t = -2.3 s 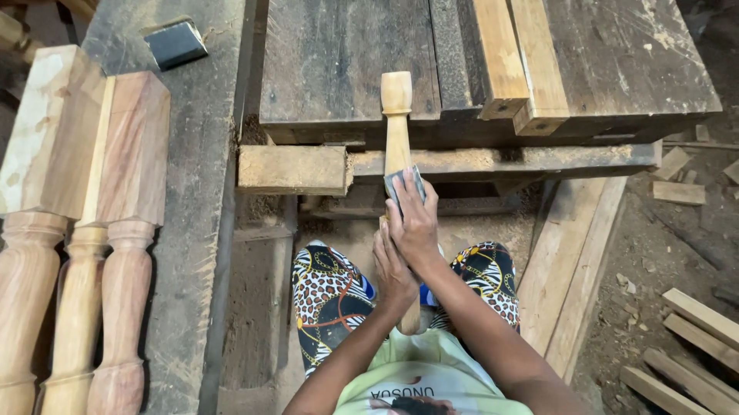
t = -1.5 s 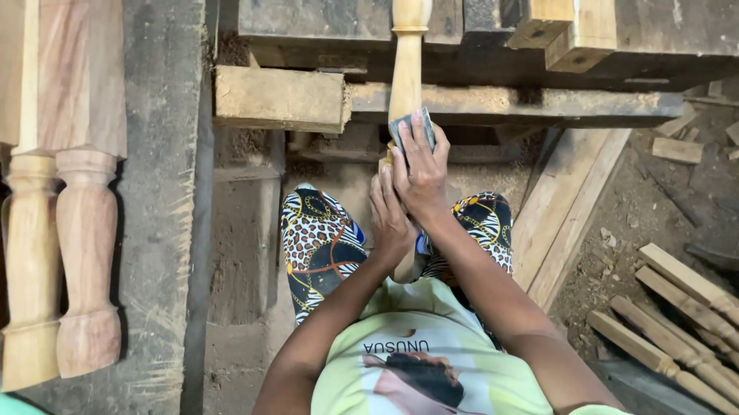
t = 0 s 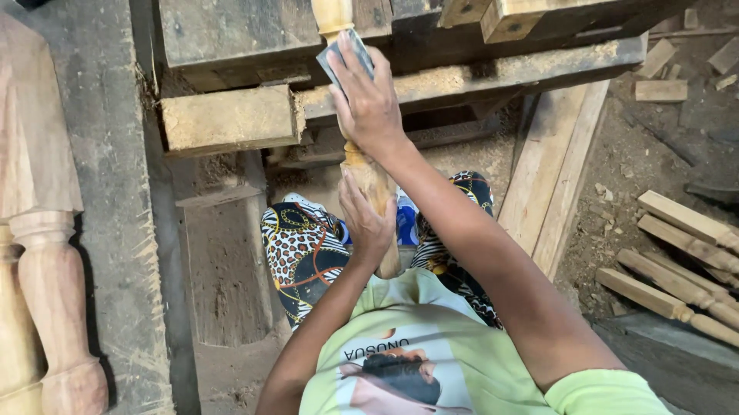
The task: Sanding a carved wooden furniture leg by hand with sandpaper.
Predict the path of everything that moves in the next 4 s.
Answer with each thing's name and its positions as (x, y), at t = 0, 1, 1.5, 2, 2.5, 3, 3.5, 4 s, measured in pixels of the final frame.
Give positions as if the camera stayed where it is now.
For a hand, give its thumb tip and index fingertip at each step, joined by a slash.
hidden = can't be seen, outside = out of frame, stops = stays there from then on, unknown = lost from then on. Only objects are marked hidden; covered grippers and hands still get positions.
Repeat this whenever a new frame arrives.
folded gray sandpaper: (345, 60) (353, 73) (363, 106) (364, 122) (365, 120) (360, 111) (347, 68) (343, 72)
right hand: (333, 82)/(330, 48) (338, 91)/(337, 62) (345, 119)/(347, 91) (347, 133)/(351, 105) (354, 134)/(359, 102) (344, 121)/(346, 93) (330, 87)/(331, 61) (333, 90)/(325, 61)

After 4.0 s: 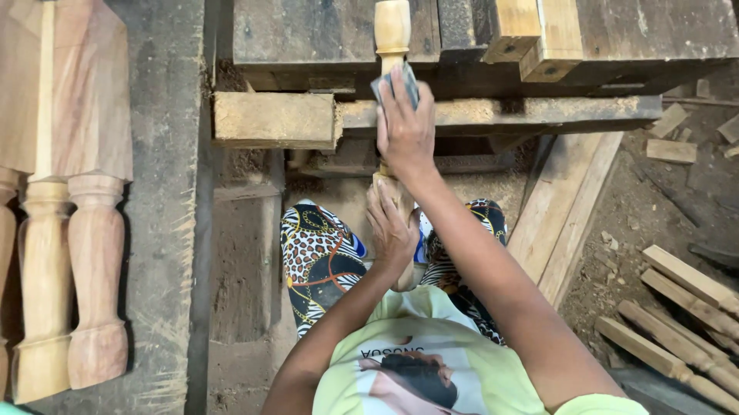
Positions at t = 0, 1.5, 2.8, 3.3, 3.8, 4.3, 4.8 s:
folded gray sandpaper: (395, 88) (390, 133) (395, 111) (394, 80) (393, 85) (400, 118) (398, 136)
right hand: (382, 103)/(381, 76) (379, 146)/(378, 122) (380, 127)/(381, 104) (382, 106)/(385, 74) (377, 102)/(378, 78) (384, 132)/(386, 112) (382, 152)/(385, 131)

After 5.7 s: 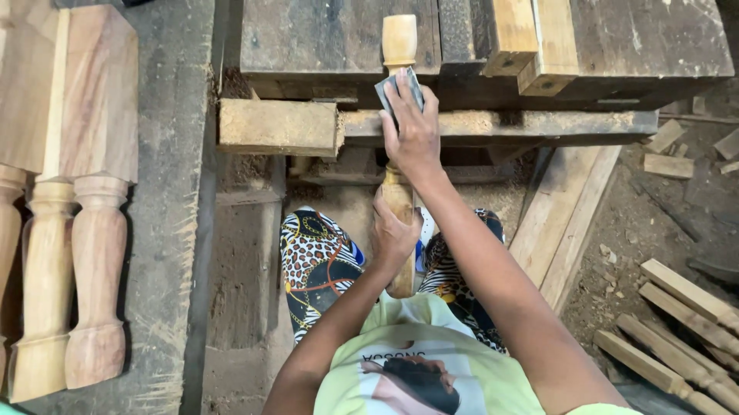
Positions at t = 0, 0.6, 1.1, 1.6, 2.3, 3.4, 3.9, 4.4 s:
folded gray sandpaper: (400, 91) (400, 89) (406, 127) (407, 149) (404, 138) (403, 146) (403, 99) (402, 98)
right hand: (385, 112)/(389, 84) (380, 105)/(388, 82) (389, 139)/(396, 118) (390, 163)/(397, 141) (388, 147)/(394, 126) (385, 158)/(392, 135) (386, 111)/(395, 84) (386, 109)/(391, 86)

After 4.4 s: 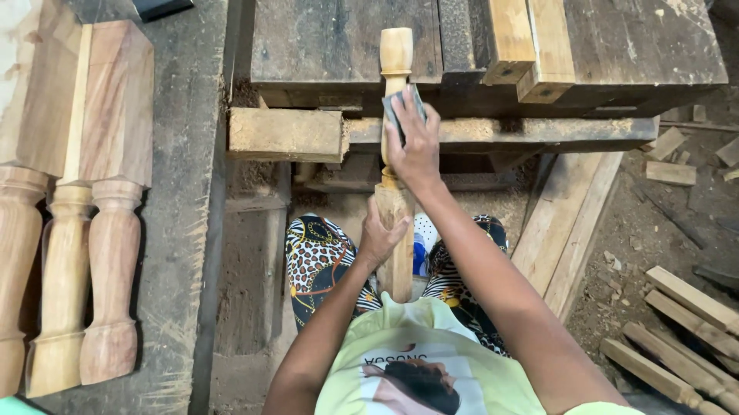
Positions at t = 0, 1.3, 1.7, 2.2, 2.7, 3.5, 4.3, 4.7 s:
folded gray sandpaper: (403, 107) (411, 155) (404, 109) (409, 146) (407, 161) (404, 120) (405, 111) (404, 109)
left hand: (412, 222)/(391, 195) (432, 227)/(388, 188) (420, 223)/(382, 189) (424, 223)/(385, 193) (422, 223)/(384, 191) stops
right hand: (388, 118)/(392, 96) (393, 168)/(399, 149) (386, 122)/(392, 103) (393, 159)/(397, 140) (392, 175)/(395, 157) (384, 136)/(381, 118) (389, 126)/(392, 104) (385, 123)/(393, 102)

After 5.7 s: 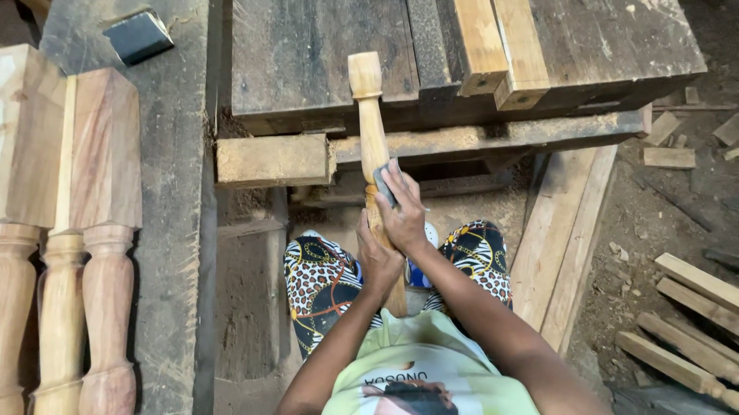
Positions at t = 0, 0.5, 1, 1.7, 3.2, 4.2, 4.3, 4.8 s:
folded gray sandpaper: (387, 183) (390, 162) (394, 155) (389, 165) (379, 142) (370, 134) (365, 123) (372, 142)
left hand: (391, 236)/(366, 211) (403, 239)/(365, 210) stops
right hand: (375, 192)/(384, 171) (385, 176)/(390, 153) (385, 166)/(390, 143) (373, 175)/(378, 157) (359, 159)/(360, 140) (351, 150)/(348, 131) (352, 141)/(349, 120) (356, 156)/(355, 135)

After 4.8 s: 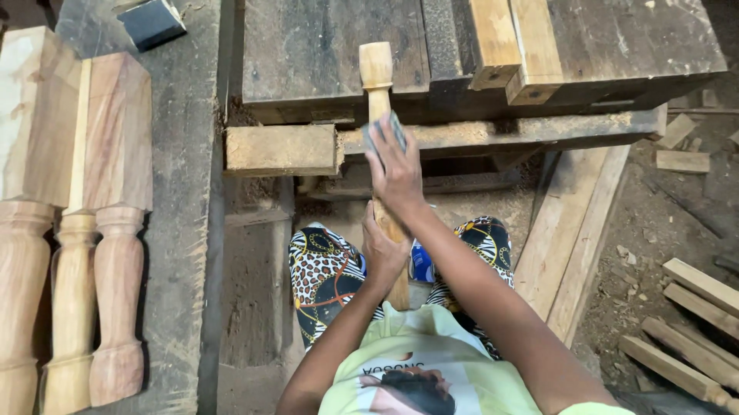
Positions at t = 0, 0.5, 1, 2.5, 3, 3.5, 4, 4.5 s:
folded gray sandpaper: (383, 134) (392, 166) (393, 172) (394, 115) (395, 114) (394, 134) (381, 171) (384, 168)
right hand: (367, 148)/(368, 126) (374, 179)/(382, 159) (380, 184)/(389, 161) (393, 127)/(395, 103) (393, 125)/(395, 103) (382, 144)/(385, 118) (371, 186)/(370, 167) (376, 183)/(372, 166)

